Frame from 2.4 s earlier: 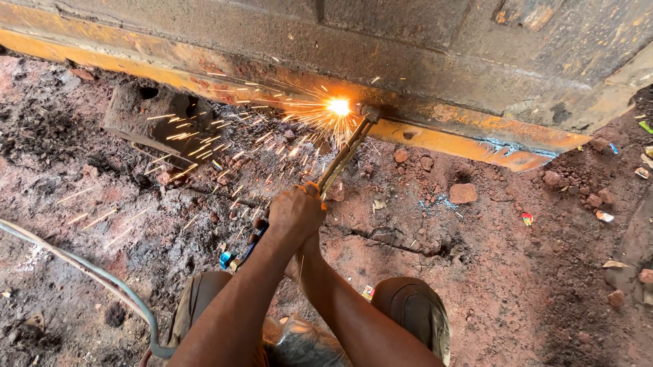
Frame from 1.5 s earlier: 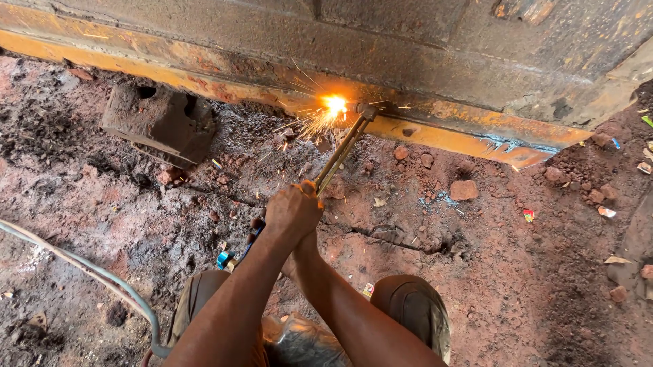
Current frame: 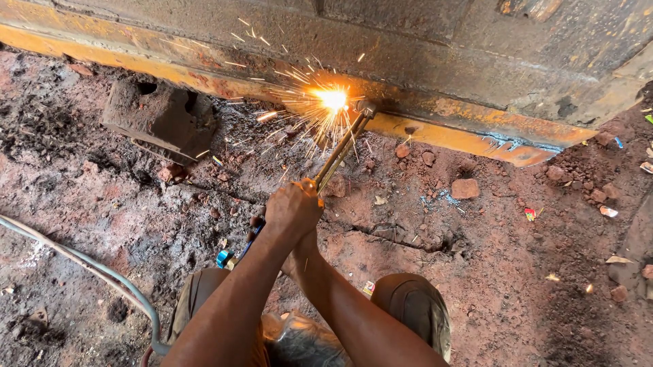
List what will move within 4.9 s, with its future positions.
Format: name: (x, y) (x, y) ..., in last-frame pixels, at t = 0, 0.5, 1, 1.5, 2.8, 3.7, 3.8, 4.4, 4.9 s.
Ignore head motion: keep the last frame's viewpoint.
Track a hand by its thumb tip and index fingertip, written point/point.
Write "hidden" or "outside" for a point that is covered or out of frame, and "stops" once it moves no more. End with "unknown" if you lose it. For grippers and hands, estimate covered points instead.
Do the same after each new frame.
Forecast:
left hand: (314, 193)/(306, 193) (315, 193)/(298, 201) (319, 199)/(302, 207) (318, 200)/(304, 201) (313, 200)/(304, 200) (315, 200)/(303, 202) (314, 199)/(301, 196) (312, 201)/(302, 200) (314, 197)/(306, 199)

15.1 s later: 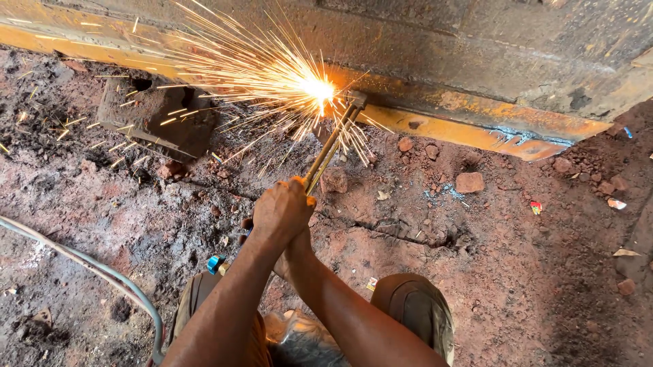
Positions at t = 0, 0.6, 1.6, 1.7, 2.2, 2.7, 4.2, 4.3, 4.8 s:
left hand: (310, 201)/(295, 197) (311, 203)/(293, 195) (307, 200)/(293, 198) (309, 200)/(295, 196) (300, 191)/(295, 195) (298, 192)/(293, 195) (301, 190)/(294, 200) (302, 193)/(292, 196) (303, 196)/(295, 199)

